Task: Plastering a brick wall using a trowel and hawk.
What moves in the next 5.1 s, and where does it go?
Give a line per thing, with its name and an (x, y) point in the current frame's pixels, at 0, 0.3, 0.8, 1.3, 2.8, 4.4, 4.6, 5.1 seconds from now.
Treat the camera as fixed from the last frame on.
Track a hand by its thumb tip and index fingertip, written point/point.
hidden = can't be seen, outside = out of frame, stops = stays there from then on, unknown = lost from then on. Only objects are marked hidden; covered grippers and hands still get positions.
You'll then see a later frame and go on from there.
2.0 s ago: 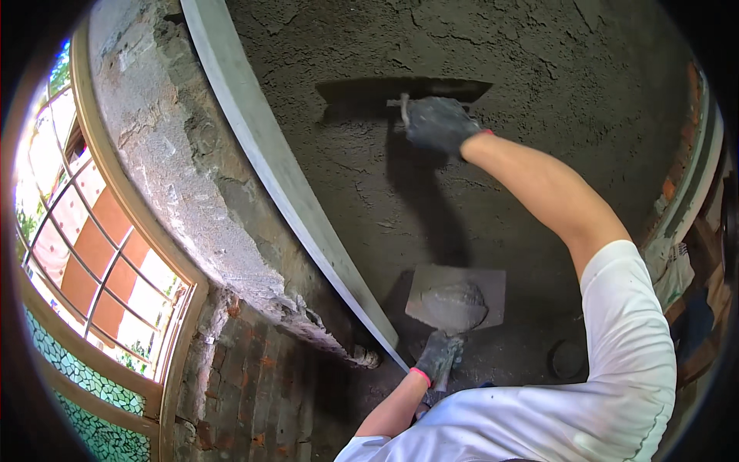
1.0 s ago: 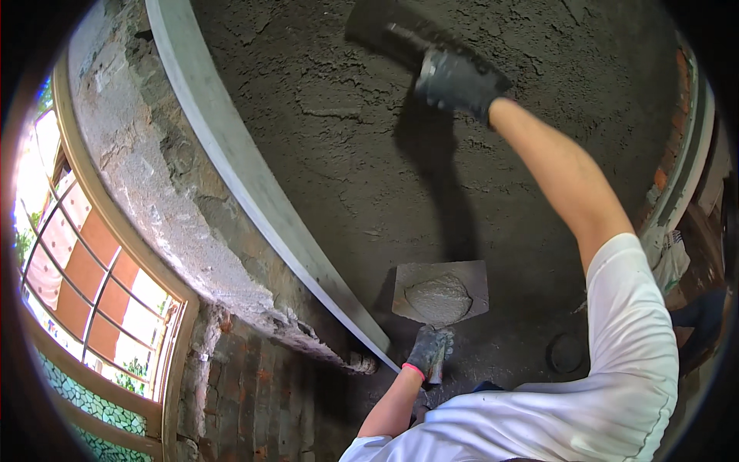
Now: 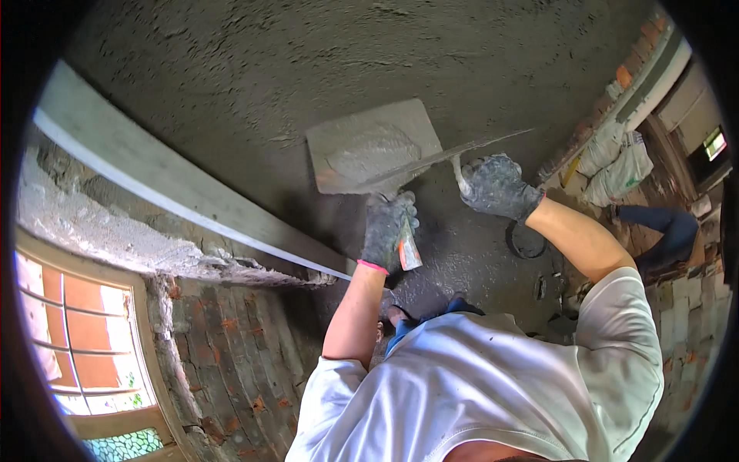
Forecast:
steel plastering trowel: (448, 156) (455, 149) (571, 212) (582, 161) (548, 87) (584, 138) (599, 143) (574, 122)
square mortar hawk with handle: (373, 148) (420, 183) (475, 199) (532, 153) (526, 158) (559, 139) (563, 133) (548, 175)
left hand: (409, 200)/(411, 198) (452, 235)/(451, 229) (480, 247)/(479, 246) (535, 197)/(529, 202) (543, 189)/(538, 184) (569, 173)/(568, 172) (562, 184)/(560, 180) (557, 208)/(556, 206)
right hand: (468, 179)/(456, 152) (480, 187)/(475, 165) (561, 238)/(558, 239) (583, 190)/(582, 186) (555, 108)/(556, 106) (590, 160)/(589, 156) (600, 154)/(599, 142) (573, 129)/(572, 120)

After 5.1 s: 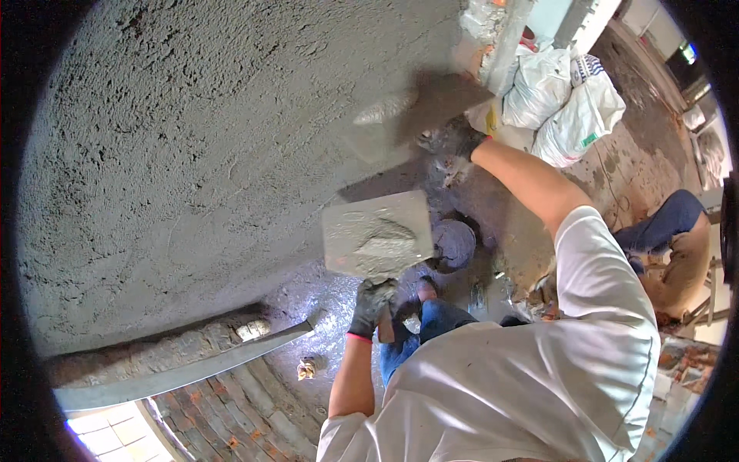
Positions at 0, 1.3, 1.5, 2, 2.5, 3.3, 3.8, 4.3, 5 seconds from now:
steel plastering trowel: (418, 118) (374, 37) (388, 105) (374, 196) (438, 220) (417, 114) (378, 56) (394, 115) (372, 66)
square mortar hawk with handle: (378, 236) (366, 203) (364, 189) (339, 224) (331, 135) (350, 242) (344, 227) (382, 230) (375, 226)
left hand: (392, 289)/(392, 284) (392, 238)/(399, 239) (402, 233)/(402, 235) (389, 270)/(390, 261) (403, 230)/(402, 223) (355, 282)/(355, 280) (358, 269)/(353, 270) (348, 274)/(350, 265) (372, 260)/(372, 266)
right hand: (415, 135)/(412, 114) (401, 79)/(408, 66) (401, 140)/(403, 116) (389, 242)/(390, 217) (448, 263)/(421, 252) (393, 136)/(389, 145) (363, 83)/(363, 89) (360, 137)/(359, 139) (385, 111)/(387, 106)

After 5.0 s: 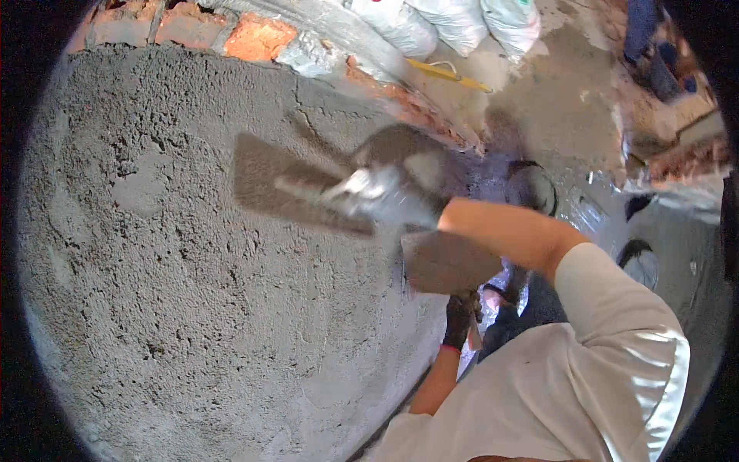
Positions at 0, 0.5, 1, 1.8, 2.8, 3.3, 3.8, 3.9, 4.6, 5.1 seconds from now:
steel plastering trowel: (303, 188) (261, 193) (510, 216) (578, 218) (519, 225) (510, 218) (474, 247) (471, 251) (528, 258) (488, 226)
square mortar hawk with handle: (450, 262) (468, 261) (459, 274) (521, 291) (524, 245) (486, 241) (471, 251) (460, 245) (466, 243) (473, 262)
left hand: (470, 291)/(474, 294) (497, 290)/(497, 290) (493, 314)/(498, 303) (529, 317)/(530, 318) (520, 265)/(519, 263) (502, 264)/(503, 261) (506, 253)/(506, 249) (497, 252)/(498, 251) (496, 263)/(493, 262) (496, 279)/(494, 275)
right hand: (349, 208)/(349, 197) (322, 192)/(321, 183) (535, 204)/(524, 199) (586, 217)/(583, 212) (531, 231)/(531, 228) (533, 239)/(528, 232) (501, 256)/(497, 252) (499, 260)/(492, 256) (539, 261)/(529, 249) (500, 232)/(483, 226)

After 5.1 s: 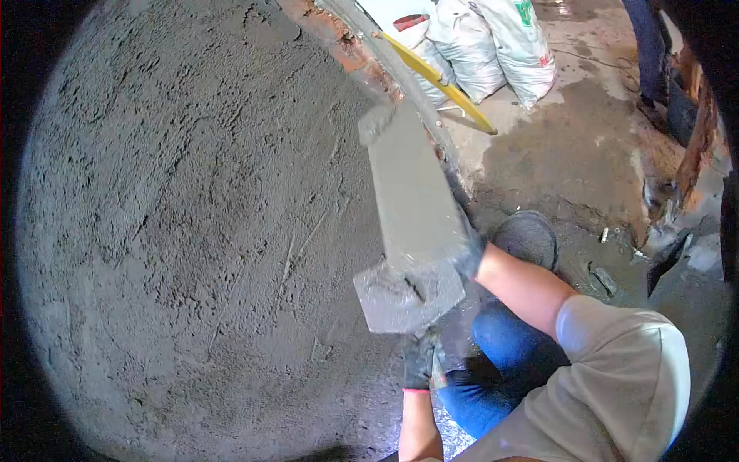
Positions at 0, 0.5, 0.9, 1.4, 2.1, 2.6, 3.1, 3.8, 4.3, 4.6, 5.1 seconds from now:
steel plastering trowel: (413, 191) (301, 119) (247, 82) (371, 113) (325, 130) (286, 192) (431, 243) (459, 227) (480, 231) (509, 251) (516, 275)
square mortar hawk with handle: (408, 296) (367, 362) (373, 366) (381, 359) (375, 371) (390, 326) (428, 288) (457, 287) (456, 297) (440, 260) (460, 282)
left hand: (437, 332)/(437, 328) (406, 396)/(406, 392) (406, 396)/(408, 392) (413, 394)/(414, 390) (412, 402)/(414, 399) (417, 364)/(417, 357) (466, 308)/(467, 308) (482, 320)/(482, 320) (477, 328)/(476, 332) (467, 291)/(467, 297) (490, 310)/(489, 314)
right hand: (431, 202)/(410, 196) (307, 122)/(304, 131) (249, 66)/(248, 71) (397, 123)/(392, 124) (332, 141)/(335, 147) (317, 202)/(311, 199) (489, 265)/(485, 262) (481, 277)/(482, 268) (505, 247)/(501, 250) (506, 237)/(499, 241) (501, 249)/(492, 253)

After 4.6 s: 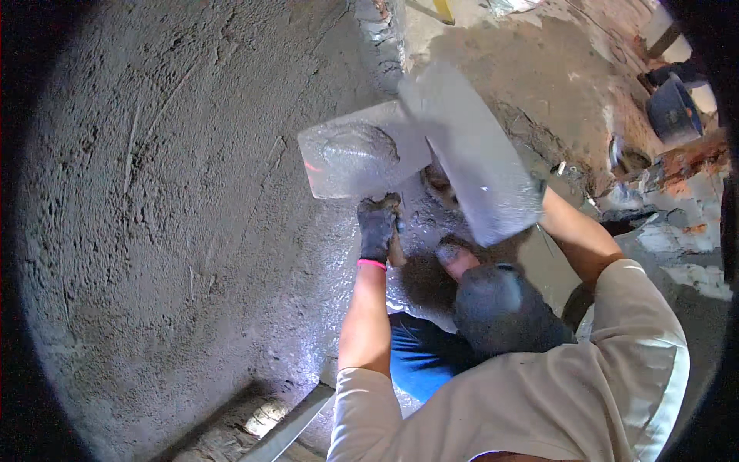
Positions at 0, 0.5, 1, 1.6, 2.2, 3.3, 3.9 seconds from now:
steel plastering trowel: (471, 152) (466, 187) (354, 95) (304, 57) (318, 77) (416, 142) (389, 139)
square mortar hawk with handle: (363, 150) (386, 182) (370, 225) (371, 227) (369, 230) (365, 159) (445, 169)
left hand: (398, 197)/(397, 205) (424, 224)/(422, 230) (393, 272)/(393, 266) (403, 271)/(400, 263) (403, 271)/(400, 270) (401, 203)/(400, 204) (435, 240)/(434, 230)
right hand: (472, 134)/(458, 136) (449, 149)/(436, 152) (355, 114)/(344, 120) (313, 74)/(315, 77) (331, 81)/(332, 91) (436, 171)/(426, 163) (392, 164)/(373, 162)

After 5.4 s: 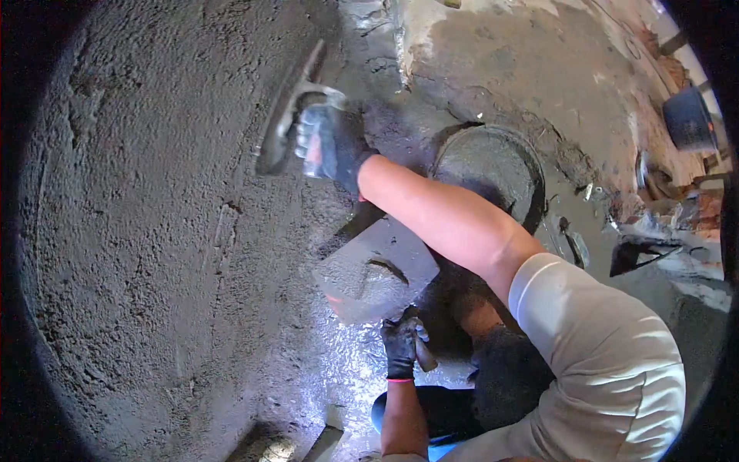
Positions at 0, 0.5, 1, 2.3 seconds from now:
steel plastering trowel: (292, 102) (294, 125) (412, 282) (531, 219)
square mortar hawk with handle: (376, 271) (376, 277) (382, 261) (300, 396)
left hand: (416, 320)/(415, 309) (421, 318)/(420, 310) (415, 311)/(417, 305) (365, 408)/(358, 400)
right hand: (311, 112)/(316, 121) (296, 157)/(303, 165) (451, 297)/(433, 283) (551, 221)/(547, 254)

